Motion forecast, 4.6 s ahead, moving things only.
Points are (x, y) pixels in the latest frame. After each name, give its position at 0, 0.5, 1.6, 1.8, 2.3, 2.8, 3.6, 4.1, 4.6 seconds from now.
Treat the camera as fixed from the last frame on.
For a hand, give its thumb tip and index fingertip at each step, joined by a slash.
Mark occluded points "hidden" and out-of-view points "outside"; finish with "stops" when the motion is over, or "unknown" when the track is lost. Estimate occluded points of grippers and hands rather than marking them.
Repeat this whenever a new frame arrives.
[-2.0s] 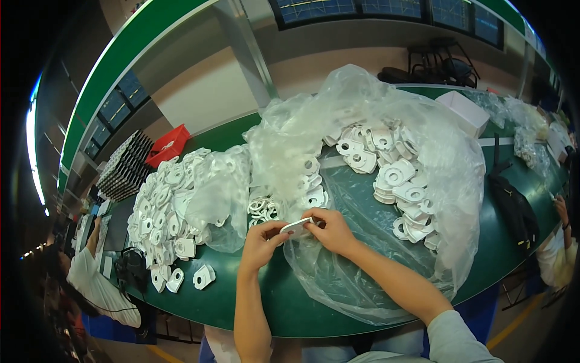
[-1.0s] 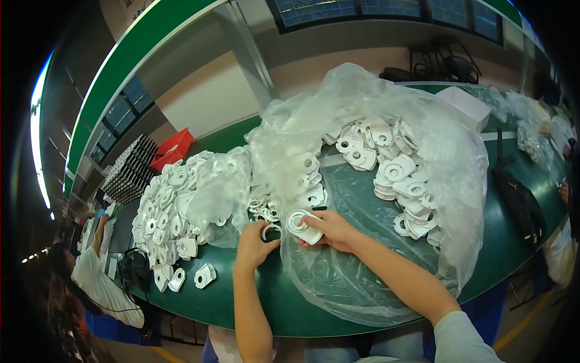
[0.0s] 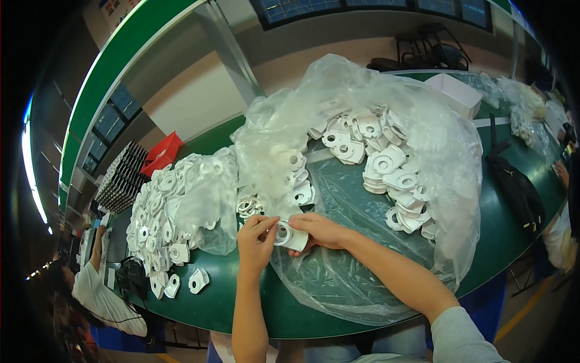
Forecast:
white plastic plate with round hole: (291, 236) (292, 237) (292, 226) (292, 226) (292, 226) (293, 227) (295, 237) (268, 248) (168, 228)
white plastic ring: (281, 233) (283, 235) (285, 221) (286, 221) (286, 220) (288, 222) (289, 232) (258, 248) hidden
left hand: (275, 226)/(277, 218) (278, 227)/(281, 218) (270, 222)/(272, 215) (272, 223)/(273, 214) (273, 224)/(274, 217) (275, 227)/(275, 218) (281, 227)/(280, 223) (250, 252)/(246, 239) (161, 237)/(160, 232)
right hand: (291, 221)/(285, 232) (289, 227)/(284, 230) (292, 230)/(285, 218) (293, 231)/(285, 218) (292, 231)/(285, 217) (290, 221)/(285, 220) (290, 224)/(292, 232) (304, 211)/(294, 224) (297, 217)/(291, 231)

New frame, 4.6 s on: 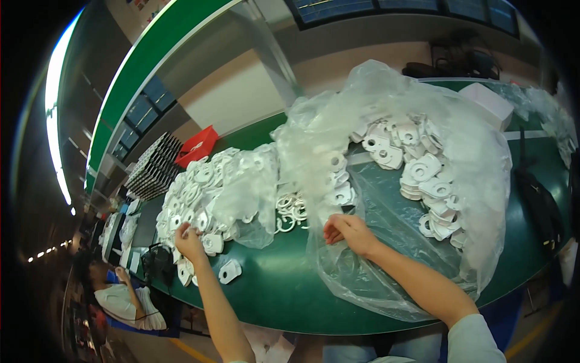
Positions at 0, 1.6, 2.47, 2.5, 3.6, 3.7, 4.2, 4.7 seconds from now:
white plastic plate with round hole: (389, 157) (325, 230) (328, 227) (328, 228) (324, 232) (324, 233) (325, 238) (327, 238)
white plastic ring: hidden hidden hidden hidden (284, 228) (287, 230) (314, 235) (314, 234)
small white washer: hidden (258, 218) (319, 222) (319, 221) (318, 226) (317, 227) hidden hidden
left hand: (191, 229)/(190, 224) (268, 216)/(253, 200) (315, 232)/(311, 216) (315, 231)/(311, 216) (282, 220)/(286, 215) (286, 220)/(291, 214) (313, 227)/(316, 220) (313, 227)/(318, 220)
right hand: (331, 219)/(324, 232) (334, 231)/(319, 222) (330, 228)/(317, 222) (330, 228)/(318, 222) (327, 223)/(317, 225) (327, 223)/(317, 224) (325, 224)/(317, 232) (321, 237)/(315, 233)

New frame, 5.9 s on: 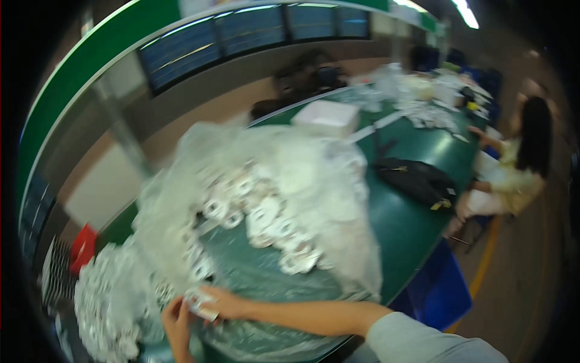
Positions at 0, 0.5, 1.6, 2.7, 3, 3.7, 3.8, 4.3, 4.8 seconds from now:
white plastic plate with round hole: (202, 304) hidden (210, 314) (169, 342) (92, 339) hidden hidden hidden hidden
white plastic ring: (194, 299) hidden (202, 310) (161, 343) hidden hidden hidden hidden hidden
white plastic plate with round hole: (216, 209) (216, 209) (216, 209) (216, 209) (216, 209) (216, 209) (216, 209) (207, 209) (204, 288)
small white washer: hidden hidden hidden hidden hidden (152, 318) (150, 322) (124, 327) (195, 286)
left hand: (184, 304)/(184, 299) (182, 302)/(181, 296) (192, 307)/(191, 301) (153, 344)/(152, 339) (98, 343)/(93, 337) (156, 318)/(148, 314) (154, 322)/(148, 320) (131, 324)/(122, 323) (207, 307)/(203, 290)
right hand: (198, 304)/(194, 288) (194, 300)/(189, 285) (201, 301)/(208, 313) (209, 285)/(205, 298) (207, 289)/(205, 304) (202, 276)/(203, 275) (206, 245)/(204, 240) (215, 218)/(216, 214) (213, 281)/(209, 284)

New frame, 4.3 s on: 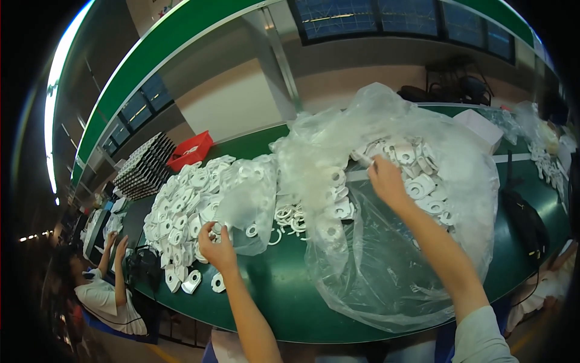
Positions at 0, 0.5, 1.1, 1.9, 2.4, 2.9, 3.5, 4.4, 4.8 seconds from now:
white plastic plate with round hole: (363, 160) (333, 227) (330, 233) (327, 234) (327, 234) (329, 235) stops
white plastic ring: hidden hidden hidden hidden hidden (273, 238) (320, 237) stops
small white washer: (217, 230) (327, 221) (322, 230) (320, 230) (320, 231) (322, 232) hidden hidden hidden
left hand: (227, 229)/(217, 225) (325, 245)/(334, 228) (320, 246)/(324, 233) (291, 242)/(290, 235) (279, 236)/(277, 236) (281, 233)/(279, 231) (313, 230)/(312, 229) stops
right hand: (368, 170)/(370, 167) (343, 224)/(337, 226) (342, 226)/(335, 231) (341, 226)/(335, 230) (341, 226)/(335, 231) (342, 224)/(335, 229) (338, 226)/(332, 232) (330, 237)/(332, 232) (333, 237)/(330, 233)

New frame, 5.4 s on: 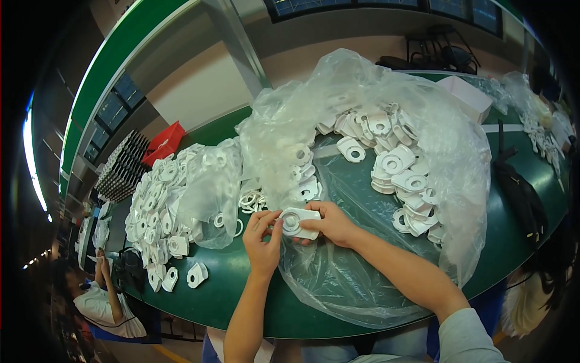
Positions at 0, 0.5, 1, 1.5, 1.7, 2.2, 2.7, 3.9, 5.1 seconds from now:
white plastic plate with round hole: (300, 223) (297, 222) (299, 223) (298, 223) (297, 224) (299, 225) (293, 229) (317, 231) hidden
white plastic ring: (291, 221) (289, 219) (292, 217) (293, 216) (292, 217) (295, 219) (290, 226) (310, 229) hidden
left hand: (279, 221)/(279, 211) (280, 221)/(276, 208) (281, 222)/(280, 209) (281, 222)/(281, 213) (279, 221)/(280, 213) (284, 225)/(282, 213) (282, 233)/(282, 224) (314, 239)/(305, 220) (155, 214)/(149, 210)
right hand: (301, 223)/(298, 219) (301, 223)/(297, 217) (302, 225)/(292, 217) (300, 224)/(289, 213) (299, 226)/(289, 216) (299, 220)/(294, 221) (293, 230)/(297, 233) (315, 210)/(318, 219) (299, 223)/(300, 235)

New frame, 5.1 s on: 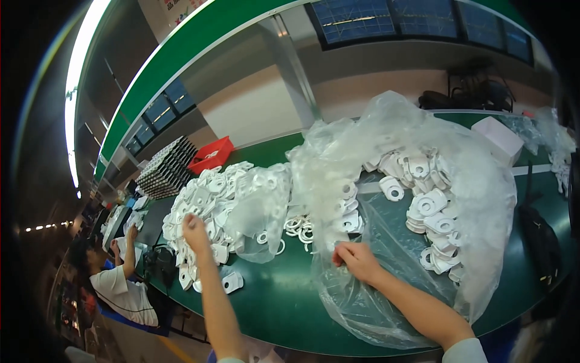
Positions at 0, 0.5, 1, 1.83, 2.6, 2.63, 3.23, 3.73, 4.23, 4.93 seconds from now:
white plastic plate with round hole: (391, 189) (391, 189) (384, 192) (358, 241) (358, 241) (357, 241) (360, 241) (353, 238) (343, 237) (352, 237)
white plastic ring: (277, 246) (277, 246) (277, 246) (277, 246) hidden hidden hidden hidden (323, 249) (333, 261)
small white washer: hidden hidden (261, 237) (353, 243) (355, 247) (355, 247) (358, 246) (345, 243) (339, 240) (350, 242)
left hand: (200, 219)/(194, 215) (303, 242)/(296, 235) (265, 231)/(265, 229) (342, 253)/(348, 244) (307, 246)/(313, 238) (297, 243)/(300, 236) (271, 234)/(270, 232) (291, 233)/(294, 225) (318, 236)/(320, 227) (325, 254)/(326, 246)
right hand: (337, 250)/(336, 261) (350, 226)/(350, 225) (383, 205)/(387, 196) (365, 228)/(351, 227) (355, 243)/(347, 231) (356, 242)/(348, 230) (358, 235)/(349, 228) (344, 240)/(339, 226) (343, 233)/(336, 228) (357, 233)/(346, 228)

